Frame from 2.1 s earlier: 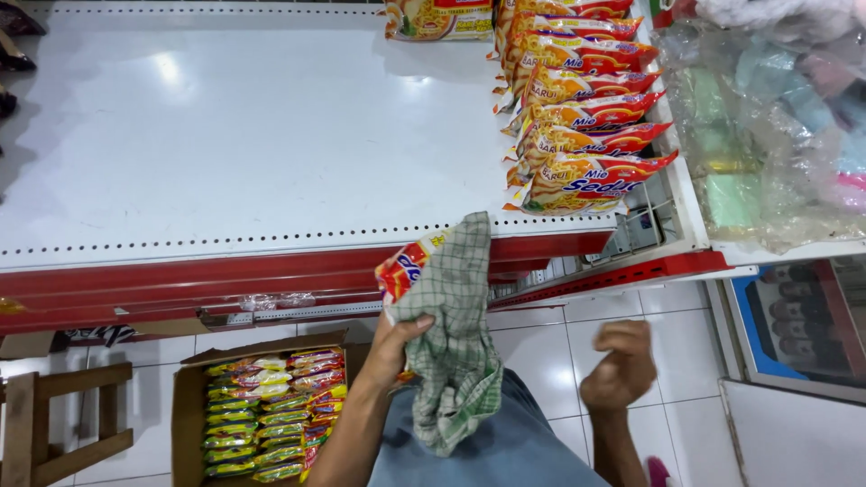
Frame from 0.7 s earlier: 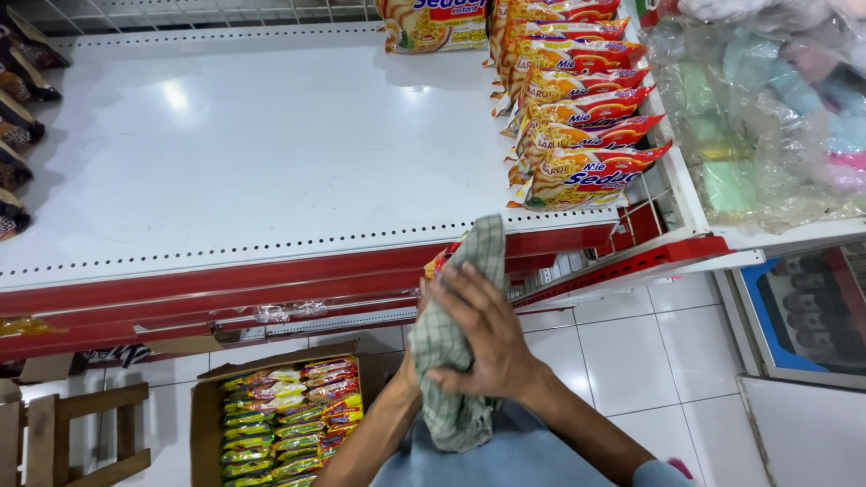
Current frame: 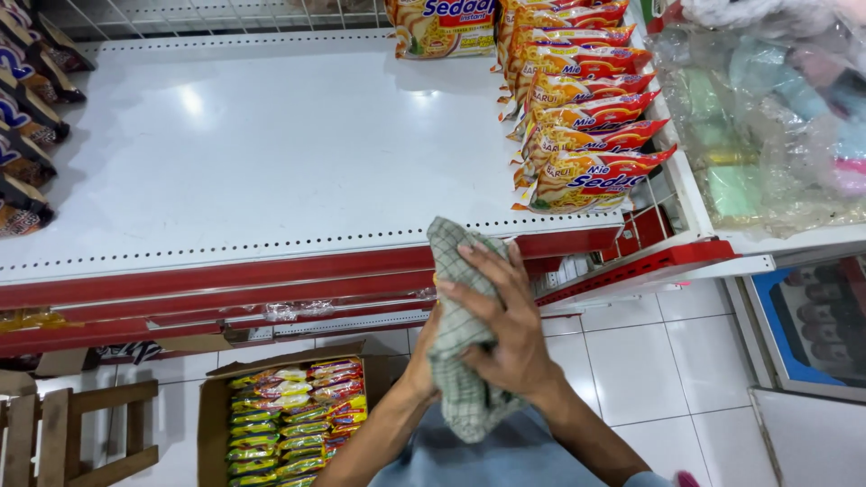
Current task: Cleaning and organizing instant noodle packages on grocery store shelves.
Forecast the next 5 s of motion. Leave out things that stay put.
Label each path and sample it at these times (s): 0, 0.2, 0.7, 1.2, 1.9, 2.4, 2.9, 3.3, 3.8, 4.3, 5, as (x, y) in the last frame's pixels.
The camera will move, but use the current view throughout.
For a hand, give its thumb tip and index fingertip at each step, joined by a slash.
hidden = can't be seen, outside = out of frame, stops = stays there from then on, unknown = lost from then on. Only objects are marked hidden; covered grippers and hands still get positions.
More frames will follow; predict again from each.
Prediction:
green checked cloth: (467, 331) (463, 327) (527, 292) (429, 337) (487, 320) (509, 317) (449, 322) (400, 370) (447, 342) (450, 372) (433, 307)
orange Mie Sedaap noodle packet: (441, 291) (445, 306) (456, 345) (435, 274) (404, 278) (453, 276) (437, 290) (429, 283) (422, 279) (410, 302) (398, 297)
left hand: (446, 299)/(476, 279) (438, 294)/(470, 277) (437, 305)/(478, 307) (379, 251)/(446, 237) (341, 270)/(402, 238) (447, 294)/(415, 247) (429, 307)/(454, 279) (387, 281)/(448, 267) (426, 312)/(464, 298) (387, 316)/(431, 281) (392, 312)/(437, 285)
right hand: (448, 340)/(449, 283) (449, 345)/(453, 285) (529, 258)/(526, 227) (426, 377)/(406, 353) (481, 324)/(493, 277) (472, 327)/(508, 261) (430, 355)/(454, 283) (413, 424)/(379, 401) (415, 395)/(422, 316) (451, 338)/(471, 271) (426, 359)/(408, 319)

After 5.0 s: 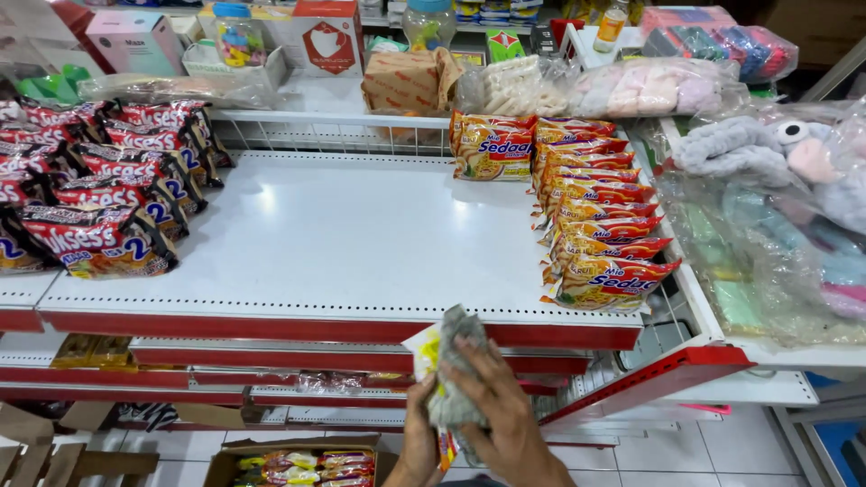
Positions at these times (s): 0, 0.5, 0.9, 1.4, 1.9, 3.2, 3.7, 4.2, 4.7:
green checked cloth: (460, 368) (478, 389) (464, 367) (465, 415) (508, 387) (500, 412) (531, 397) (529, 409) (559, 418)
orange Mie Sedaap noodle packet: (429, 365) (453, 406) (433, 402) (419, 375) (455, 358) (445, 323) (468, 326) (487, 327) (471, 193)
left hand: (423, 377)/(464, 360) (444, 384)/(478, 378) (410, 387)/(440, 364) (362, 383)/(379, 339) (400, 369)/(408, 357) (384, 335)/(402, 351) (396, 319)/(409, 344) (464, 338)/(441, 312) (459, 207)/(454, 176)
right hand: (449, 419)/(439, 373) (464, 379)/(469, 335) (459, 368)/(455, 336) (428, 422)/(445, 373) (505, 335)/(513, 319) (505, 363)/(504, 343) (525, 368)/(531, 343) (521, 387)/(526, 378) (560, 389)/(563, 383)

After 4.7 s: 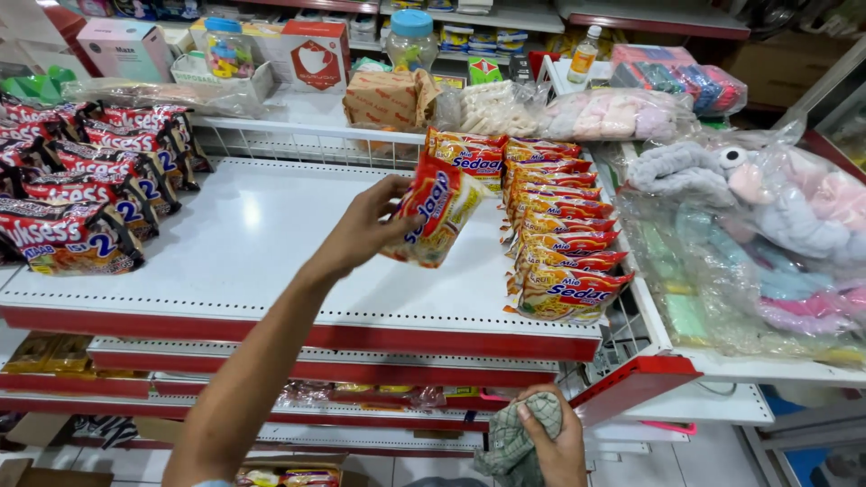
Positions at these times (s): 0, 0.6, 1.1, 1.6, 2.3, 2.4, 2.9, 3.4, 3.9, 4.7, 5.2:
green checked cloth: (517, 436) (551, 431) (545, 425) (523, 427) (404, 475) outside outside outside outside outside (386, 461)
orange Mie Sedaap noodle packet: (436, 210) (461, 179) (463, 175) (474, 174) (461, 195) stops
orange Mie Sedaap noodle packet: hidden hidden hidden hidden hidden hidden hidden hidden hidden outside (299, 485)
left hand: (422, 222)/(420, 192) (463, 182)/(473, 158) (469, 190)/(472, 147) (467, 195)/(465, 142) (194, 433)/(184, 423) outside outside outside outside outside outside
right hand: (519, 406)/(523, 400) (551, 411)/(557, 405) (545, 408)/(552, 403) (518, 408)/(522, 403) (386, 460)/(386, 450) (360, 486)/(359, 475) outside outside outside outside/(370, 478) (380, 429)/(377, 417)

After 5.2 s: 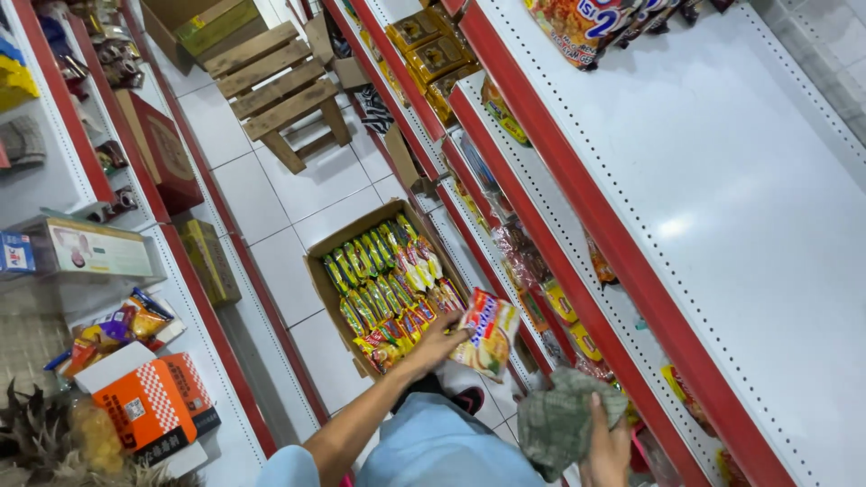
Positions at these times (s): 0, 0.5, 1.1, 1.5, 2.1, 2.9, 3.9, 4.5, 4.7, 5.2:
green checked cloth: (566, 419) (623, 414) (645, 432) (637, 447) (654, 453) outside outside outside outside outside
orange Mie Sedaap noodle packet: (484, 333) (590, 382) (591, 412) (589, 427) (588, 434) (594, 480) outside (633, 471) (634, 472) (647, 468)
left hand: (472, 333)/(463, 316) (598, 386)/(595, 359) (599, 373)/(619, 365) (612, 387)/(635, 375) (611, 394)/(634, 416) (629, 432)/(655, 450) outside (665, 424)/(688, 469) (658, 424)/(671, 465) (660, 480)/(678, 452)
right hand: (588, 400)/(591, 385) (639, 409)/(650, 381) (627, 425)/(657, 391) (618, 438)/(654, 405) (628, 438)/(665, 410) outside outside outside outside outside

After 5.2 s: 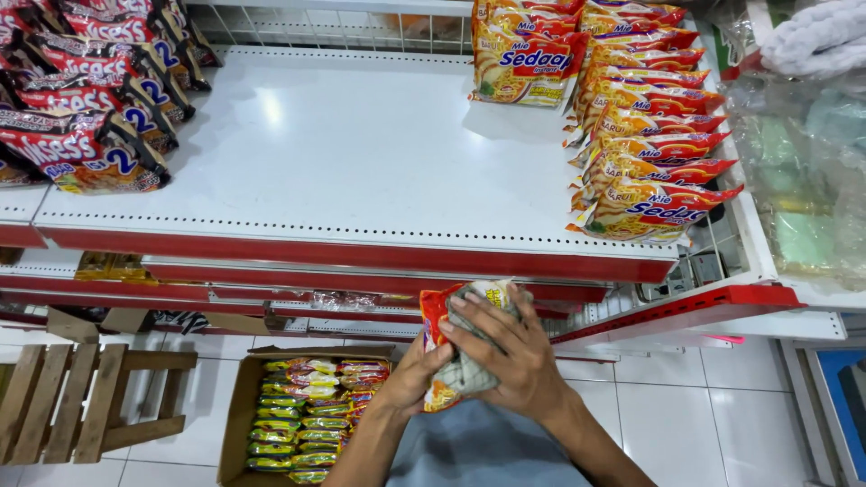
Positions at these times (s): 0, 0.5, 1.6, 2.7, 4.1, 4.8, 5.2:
green checked cloth: (476, 338) (566, 309) (470, 317) (582, 458) (484, 314) (440, 348) (436, 323)
orange Mie Sedaap noodle packet: (449, 345) (456, 339) (466, 348) (439, 330) (460, 347) (421, 311) (398, 340)
left hand: (446, 347)/(466, 308) (440, 337)/(465, 316) (411, 297)/(491, 299) (382, 288)/(453, 287) (443, 310)/(465, 265) (389, 311)/(418, 258) (362, 342)/(384, 263)
right hand: (442, 378)/(447, 328) (573, 306)/(585, 272) (447, 366)/(445, 315) outside/(568, 465) (475, 341)/(485, 278) (427, 391)/(426, 326) (426, 344)/(431, 279)

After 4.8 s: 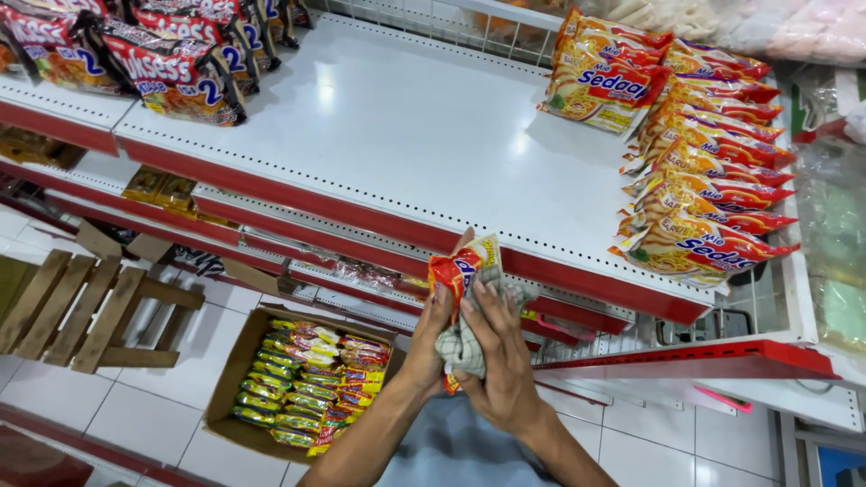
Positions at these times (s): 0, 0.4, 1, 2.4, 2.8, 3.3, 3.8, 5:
green checked cloth: (476, 329) (480, 303) (518, 310) (522, 326) (568, 312) (530, 324) (498, 277) (473, 318)
orange Mie Sedaap noodle packet: (463, 291) (443, 310) (458, 313) (460, 311) (512, 269) (460, 287) (470, 307) (464, 257)
left hand: (437, 282)/(467, 242) (414, 301)/(440, 237) (426, 291)/(467, 246) (394, 269)/(451, 272) (442, 291)/(419, 240) (430, 291)/(455, 245) (440, 289)/(491, 279) (423, 272)/(483, 262)
right hand: (456, 367)/(467, 306) (468, 320)/(484, 261) (495, 307)/(504, 279) (480, 345)/(494, 304) (523, 311)/(556, 278) (523, 314)/(526, 282) (483, 302)/(491, 238) (444, 368)/(453, 296)

